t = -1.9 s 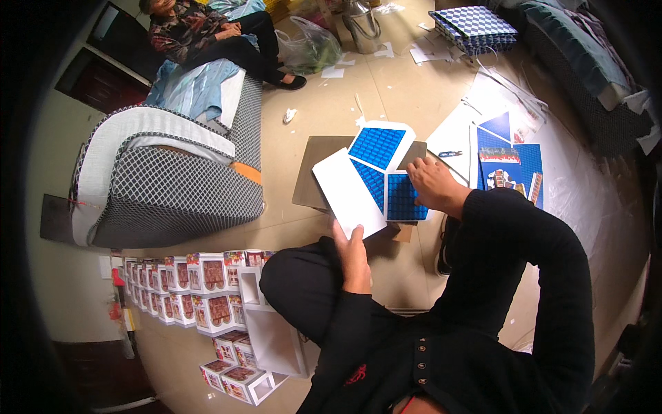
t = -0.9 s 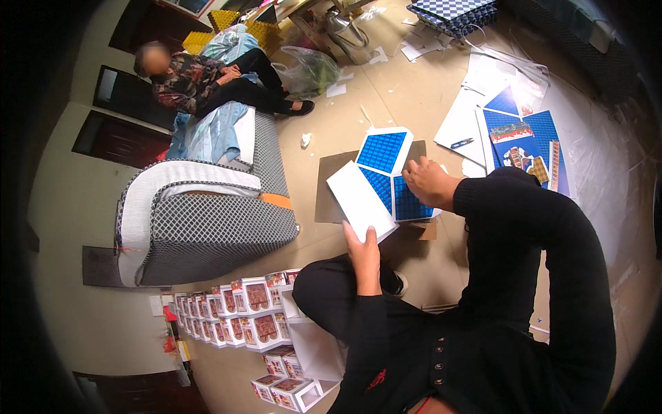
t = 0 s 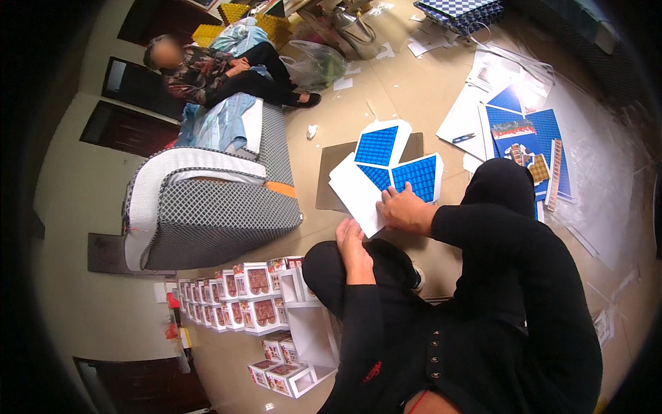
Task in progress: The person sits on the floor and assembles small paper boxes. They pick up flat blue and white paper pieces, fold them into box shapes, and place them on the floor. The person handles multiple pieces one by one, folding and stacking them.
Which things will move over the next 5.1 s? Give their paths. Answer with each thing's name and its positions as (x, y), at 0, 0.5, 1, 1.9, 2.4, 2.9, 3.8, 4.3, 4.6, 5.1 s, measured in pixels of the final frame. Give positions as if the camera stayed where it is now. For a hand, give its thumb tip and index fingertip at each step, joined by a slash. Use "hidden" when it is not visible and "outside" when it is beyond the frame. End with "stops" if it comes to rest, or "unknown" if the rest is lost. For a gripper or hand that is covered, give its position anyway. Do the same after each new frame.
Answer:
left hand: (355, 220)/(348, 215) (361, 221)/(354, 217) (361, 220)/(351, 209) (377, 228)/(366, 219) (372, 228)/(359, 217) (246, 360)/(221, 398) (280, 335)/(223, 352) (217, 208)/(198, 186) (350, 167)/(330, 144) (350, 184)/(335, 166)
right hand: (390, 225)/(385, 201) (395, 217)/(394, 203) (386, 213)/(384, 202) (388, 217)/(386, 206) (387, 217)/(387, 207) (386, 219)/(384, 209) (393, 216)/(385, 203) (390, 188)/(393, 188) (404, 154)/(396, 124) (405, 158)/(403, 123)

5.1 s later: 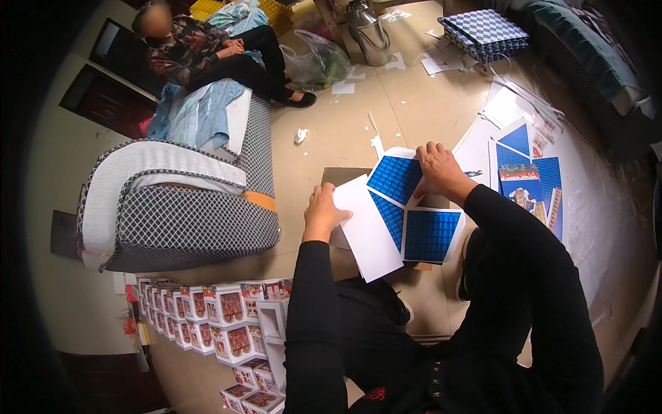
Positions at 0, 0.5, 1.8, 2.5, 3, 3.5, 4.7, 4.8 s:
blue and white paper box template: (392, 213) (391, 213) (400, 226) (396, 159) (387, 166) (385, 168) (382, 177) (379, 177)
left hand: (349, 215)/(333, 191) (334, 190)/(330, 192) (357, 170)/(356, 165) (340, 162)/(342, 146) (325, 166)/(333, 150) (338, 166)/(330, 149) stops
right hand: (418, 196)/(422, 156) (418, 192)/(421, 156) (395, 190)/(396, 175) (417, 132)/(441, 82) (409, 139)/(404, 110) (401, 140)/(406, 107) (390, 151)/(385, 145) (387, 150)/(388, 163)

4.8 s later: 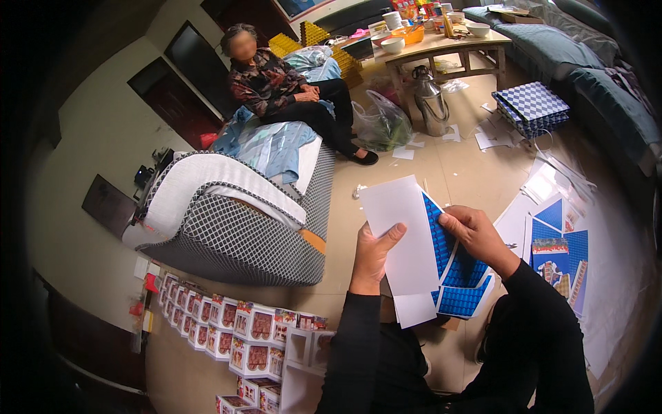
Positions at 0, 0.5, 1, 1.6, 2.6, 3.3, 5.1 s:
blue and white paper box template: (432, 236) (420, 214) (421, 219) (421, 211) (431, 206) (429, 209) (413, 219)
left hand: (404, 224)/(401, 210) (377, 215)/(371, 200) (380, 218)/(378, 205) (393, 230)/(389, 208) (413, 228)/(402, 207) (408, 221)/(397, 205) (401, 221)/(405, 197)
right hand: (442, 217)/(440, 227) (467, 191)/(472, 174) (456, 198)/(459, 189) (451, 209)/(451, 189) (456, 207)/(450, 185) (454, 203)/(447, 200) (423, 231)/(418, 195)

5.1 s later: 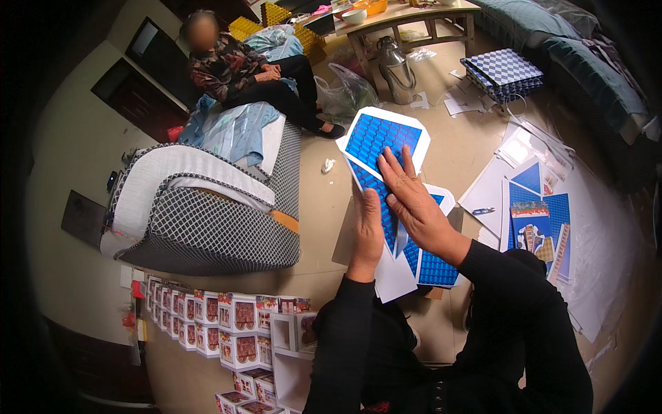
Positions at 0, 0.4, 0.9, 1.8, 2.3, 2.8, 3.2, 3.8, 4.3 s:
blue and white paper box template: (380, 186) (367, 196) (353, 187) (359, 181) (376, 219) (397, 236) (402, 240) (407, 218) (413, 201)
left hand: (365, 189)/(369, 163) (342, 184)/(357, 166) (319, 188)/(340, 170) (363, 187)/(335, 167) (349, 189)/(304, 163) (372, 199)/(354, 183) (396, 209)/(390, 210) (370, 198)/(364, 199) (359, 205)/(353, 193)
right hand: (391, 198)/(382, 160) (400, 188)/(413, 135) (407, 178)/(404, 171) (415, 171)/(412, 169) (422, 166)/(418, 170) (418, 174)/(415, 174) (411, 183)/(408, 184) (426, 162)/(422, 159) (438, 154)/(437, 146)

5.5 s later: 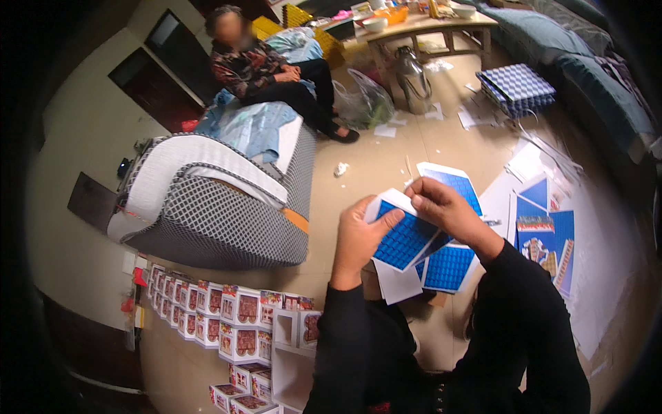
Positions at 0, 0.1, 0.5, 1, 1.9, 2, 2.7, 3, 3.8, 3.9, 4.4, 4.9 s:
blue and white paper box template: (424, 226) (425, 229) (430, 231) (429, 230) (419, 208) (419, 206) (425, 204) (418, 220) (410, 227) (411, 226) (411, 225) (401, 218)
left hand: (399, 212)/(393, 205) (399, 212)/(394, 204) (402, 212)/(396, 205) (398, 212)/(385, 200) (359, 202)/(352, 201) (355, 200)/(351, 202) (344, 197)/(345, 197) (358, 197)/(360, 193) (380, 205)/(372, 189) (382, 206)/(372, 188) (381, 205)/(372, 189) (374, 202)/(371, 202)
right hand: (411, 199)/(409, 204) (411, 200)/(409, 203) (411, 202)/(407, 207) (409, 206)/(407, 202) (412, 216)/(419, 207) (413, 215)/(420, 208) (453, 160)/(460, 140) (446, 168)/(440, 156) (428, 192)/(427, 178) (428, 192)/(428, 179) (428, 193)/(429, 178) (429, 192)/(434, 188)

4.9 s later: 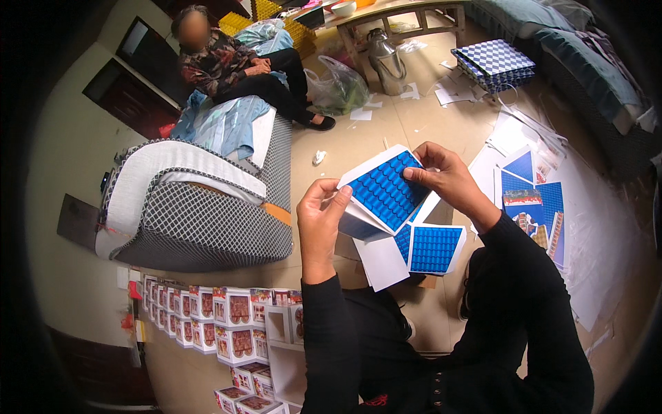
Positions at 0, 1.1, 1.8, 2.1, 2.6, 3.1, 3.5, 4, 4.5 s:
blue and white paper box template: (379, 202) (386, 214) (382, 219) (381, 219) (364, 211) (361, 208) (357, 215) (356, 202) (371, 207)
left hand: (349, 188)/(346, 187) (382, 187)/(382, 189) (385, 189)/(382, 182) (381, 190)/(379, 180) (357, 182)/(351, 183) (339, 182)/(337, 190) (343, 184)/(343, 197) (278, 185)/(268, 172) (302, 183)/(305, 186)
right hand: (406, 172)/(412, 168) (399, 176)/(396, 181) (397, 184)/(394, 189) (394, 185)/(393, 190) (381, 194)/(389, 187) (389, 191)/(395, 185) (399, 188)/(406, 183) (418, 165)/(426, 165) (429, 152)/(429, 153)

